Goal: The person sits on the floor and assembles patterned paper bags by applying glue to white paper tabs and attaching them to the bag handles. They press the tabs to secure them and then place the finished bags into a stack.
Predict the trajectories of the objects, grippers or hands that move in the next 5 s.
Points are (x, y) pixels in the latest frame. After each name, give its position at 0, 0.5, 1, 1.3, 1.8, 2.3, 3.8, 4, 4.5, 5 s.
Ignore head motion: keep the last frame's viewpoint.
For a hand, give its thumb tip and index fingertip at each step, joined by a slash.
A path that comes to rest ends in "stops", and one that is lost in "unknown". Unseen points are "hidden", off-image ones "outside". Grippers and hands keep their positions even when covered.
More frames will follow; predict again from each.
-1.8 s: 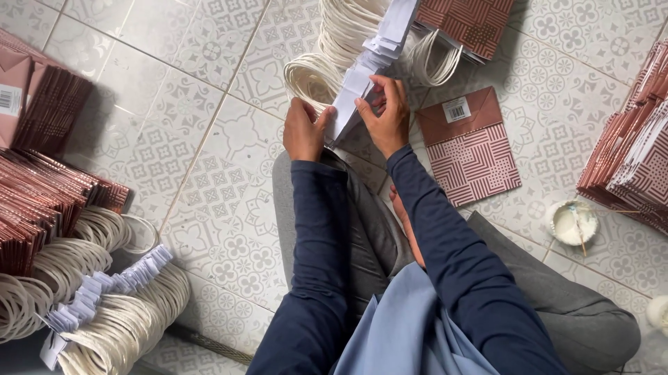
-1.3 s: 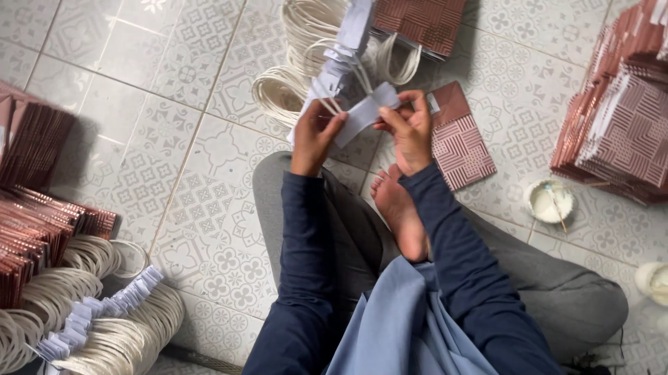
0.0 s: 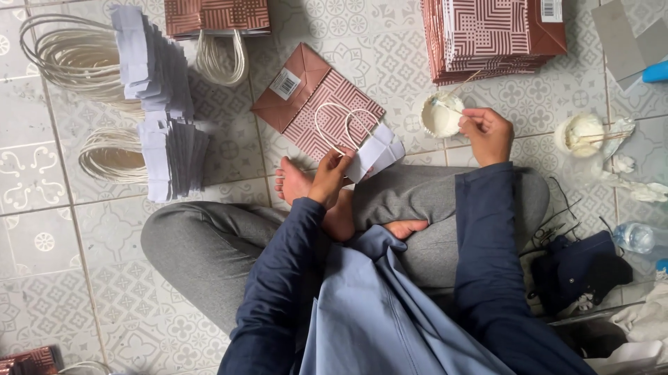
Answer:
white cord handle with paper tab: (362, 149) (356, 138) (354, 134) (353, 131) (347, 128) (342, 131) (326, 132) (319, 134) stops
thin glue brush with blue tip: (455, 110) (449, 111) (447, 115) (456, 108) (474, 107) (480, 106) (504, 103) stops
left hand: (356, 149)/(357, 152) (342, 142)/(354, 143) (339, 139)/(351, 138) (338, 138)/(350, 137) (334, 134)/(346, 135) (331, 137)/(340, 139) (333, 146)/(323, 128) (387, 129)/(386, 116) (465, 112)/(461, 108) (460, 112)/(459, 114)
right hand: (462, 121)/(465, 113) (456, 116)/(452, 109) (451, 114)/(450, 111) (465, 113)/(466, 104) (488, 106)/(487, 98) (507, 105)/(499, 98) (543, 111)/(533, 104) (541, 111)/(532, 104) (532, 110)/(521, 103) (532, 108)/(523, 102)

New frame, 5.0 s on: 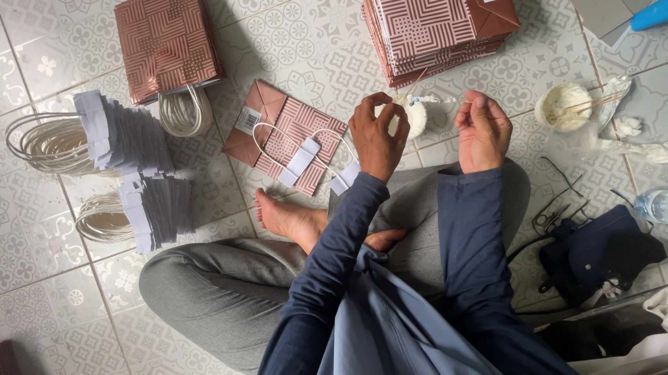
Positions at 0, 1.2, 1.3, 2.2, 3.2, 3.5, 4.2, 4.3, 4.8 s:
thin glue brush with blue tip: (438, 100) (422, 120) (421, 121) hidden (348, 144) (298, 171) (405, 116) (411, 121) (413, 122)
left hand: (402, 117)/(400, 119) (426, 65)/(423, 72) (435, 62)/(431, 69) (459, 63)/(461, 64) (293, 186)/(266, 169) (293, 190)/(271, 178) (284, 178)/(287, 181) (259, 190)/(260, 187) (233, 222)/(227, 189)
right hand: (478, 97)/(470, 92) (434, 108)/(428, 110) (432, 112)/(422, 113) (425, 109)/(424, 114) (366, 136)/(364, 131) (305, 167)/(301, 164) (426, 112)/(421, 109) (430, 116)/(422, 112) (434, 122)/(421, 115)

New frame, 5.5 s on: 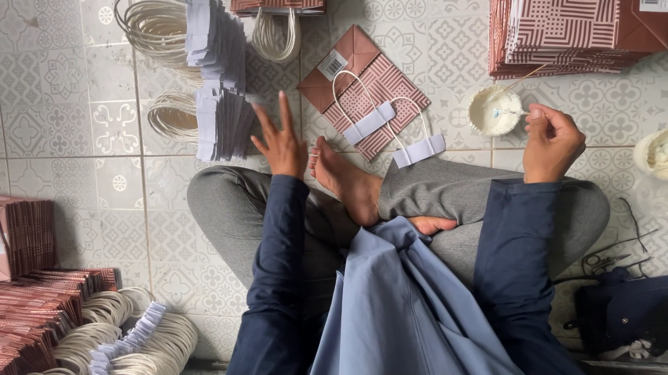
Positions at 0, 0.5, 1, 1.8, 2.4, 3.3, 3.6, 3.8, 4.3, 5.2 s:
white cord handle with paper tab: (365, 117) (365, 117) (387, 132) (388, 124) (388, 126) (386, 126) (387, 126) (390, 118) (432, 50) (422, 55)
thin glue brush with blue tip: (517, 114) (520, 109) (532, 97) (416, 122) (398, 140) (415, 128) (421, 118) (462, 98) (514, 82) (485, 90)
left hand: (295, 147)/(279, 94) (341, 90)/(332, 93) (376, 138)/(343, 132) (374, 128)/(383, 130) (374, 130)/(383, 132) (373, 130)/(382, 132) (373, 130)/(382, 132) (376, 122)/(386, 124) (417, 39)/(393, 45) (399, 150)/(392, 151)
right hand: (543, 115)/(532, 106) (539, 106)/(534, 104) (564, 100)/(554, 96) (419, 127)/(417, 123) (408, 138)/(406, 135) (427, 128)/(423, 124) (434, 120)/(432, 117) (482, 105)/(481, 99) (539, 94)/(540, 89) (515, 99)/(518, 93)

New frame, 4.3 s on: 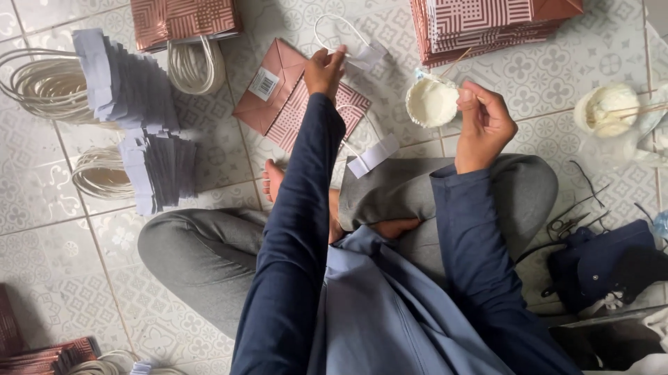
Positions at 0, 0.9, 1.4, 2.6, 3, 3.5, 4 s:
white cord handle with paper tab: (369, 150) (368, 157) (365, 166) (315, 140) (300, 174) (309, 172) (293, 171)
thin glue brush with blue tip: (440, 82) (414, 95) (418, 94) (396, 114) (385, 121) (346, 153) (301, 205)
left hand: (344, 45)/(324, 52) (353, 158)/(347, 159) (355, 166)/(348, 162) (300, 151)/(304, 131) (293, 148)/(301, 125) (306, 148)/(309, 128) (286, 145)/(287, 125)
right hand: (466, 92)/(468, 85) (445, 100)/(447, 93) (449, 101)/(451, 93) (435, 113)/(434, 107) (424, 120)/(423, 112) (370, 146)/(369, 142) (318, 212)/(314, 218)

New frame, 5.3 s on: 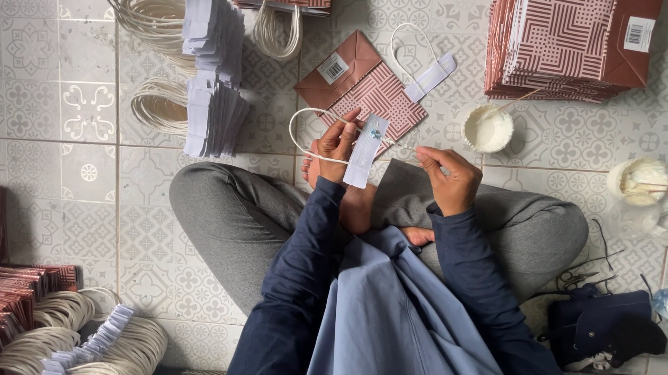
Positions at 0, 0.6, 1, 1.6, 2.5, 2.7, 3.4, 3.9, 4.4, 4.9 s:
thin glue brush with blue tip: (398, 144) (391, 154) (391, 147) (387, 153) (372, 185) (378, 170) (382, 179) (511, 133) (500, 129) (494, 134)
left hand: (350, 123)/(350, 109) (351, 123)/(353, 109) (351, 121)/(352, 107) (352, 122)/(355, 109) (346, 121)/(348, 107) (349, 119)/(351, 106) (347, 120)/(350, 106) (352, 122)/(355, 107) (351, 123)/(354, 109) (359, 123)/(364, 108)
right hand: (418, 152)/(420, 147) (410, 157)/(408, 155) (406, 160)/(409, 157) (408, 161)/(407, 160) (392, 183)/(390, 183) (399, 170)/(395, 170) (402, 177)/(400, 178) (530, 147)/(521, 148) (511, 141)/(509, 140) (526, 142)/(536, 131)

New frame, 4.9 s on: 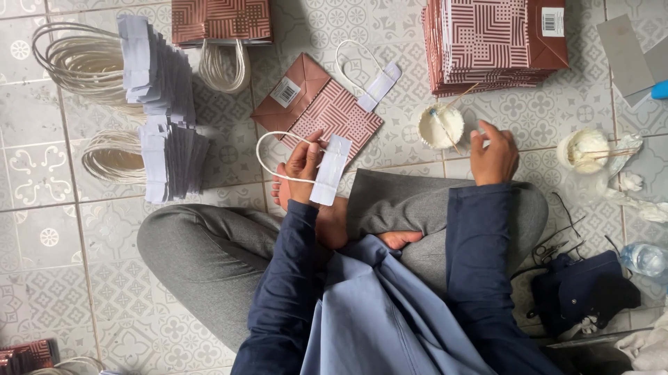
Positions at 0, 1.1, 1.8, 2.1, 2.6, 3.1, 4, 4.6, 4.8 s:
white cord handle with paper tab: (323, 168) (360, 185) (358, 190) (362, 192) (454, 148) (407, 139) (350, 150) stops
left hand: (313, 145)/(316, 129) (361, 163)/(363, 149) (356, 166)/(357, 152) (357, 168)/(360, 156) (393, 197)/(394, 189) (341, 162)/(333, 138) (325, 145)/(326, 142) (332, 144)/(334, 140) (333, 144)/(333, 141)
right hand: (475, 134)/(481, 122) (362, 163)/(367, 150) (360, 170)/(363, 162) (361, 171)/(365, 165) (432, 133)/(426, 132) (420, 138)/(421, 131) (372, 138)/(370, 135) (370, 145)/(364, 141) (371, 146)/(366, 142)

